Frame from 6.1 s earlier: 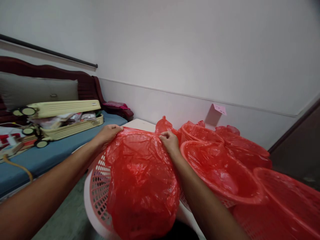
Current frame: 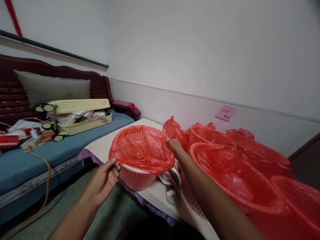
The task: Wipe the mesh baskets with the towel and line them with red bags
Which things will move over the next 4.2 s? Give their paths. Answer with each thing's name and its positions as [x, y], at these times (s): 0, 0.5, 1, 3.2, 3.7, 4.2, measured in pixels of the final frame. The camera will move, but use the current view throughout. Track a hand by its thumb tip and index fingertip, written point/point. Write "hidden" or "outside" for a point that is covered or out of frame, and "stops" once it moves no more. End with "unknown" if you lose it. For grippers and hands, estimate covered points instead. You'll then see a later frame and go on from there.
pale pink mesh basket: [140, 160] [141, 159] [141, 159] [136, 168] hidden hidden
red plastic bag: [142, 150] [141, 151] [141, 153] [136, 165] hidden hidden
brown and white striped towel: [169, 185] [169, 185] [169, 185] [169, 185] [171, 174] [168, 175]
right hand: [164, 139]/[166, 142] [166, 138]/[166, 143] [168, 139]/[165, 142] [146, 183]/[139, 180] [174, 187]/[172, 179] [174, 192]/[170, 186]

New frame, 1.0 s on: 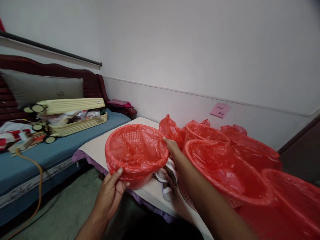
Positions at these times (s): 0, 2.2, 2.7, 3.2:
pale pink mesh basket: [136, 159] [129, 168] hidden hidden
red plastic bag: [136, 152] [128, 164] hidden hidden
brown and white striped towel: [166, 180] [166, 180] [167, 172] [165, 173]
right hand: [163, 137]/[161, 141] [138, 182]/[132, 180] [170, 185]/[168, 177] [170, 189]/[166, 184]

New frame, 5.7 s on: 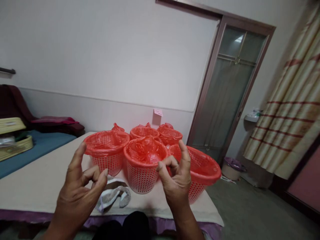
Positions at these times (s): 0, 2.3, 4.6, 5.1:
pale pink mesh basket: [106, 153] [106, 153] [109, 153] [91, 159]
red plastic bag: [106, 142] [106, 142] [108, 142] [89, 146]

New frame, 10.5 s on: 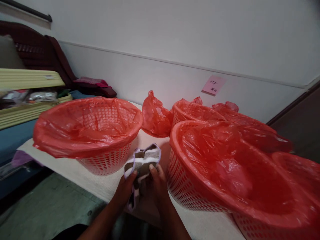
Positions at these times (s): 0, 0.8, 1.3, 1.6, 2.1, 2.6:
brown and white striped towel: [142, 168] [139, 175] [133, 182] [142, 171] [149, 169] [133, 177]

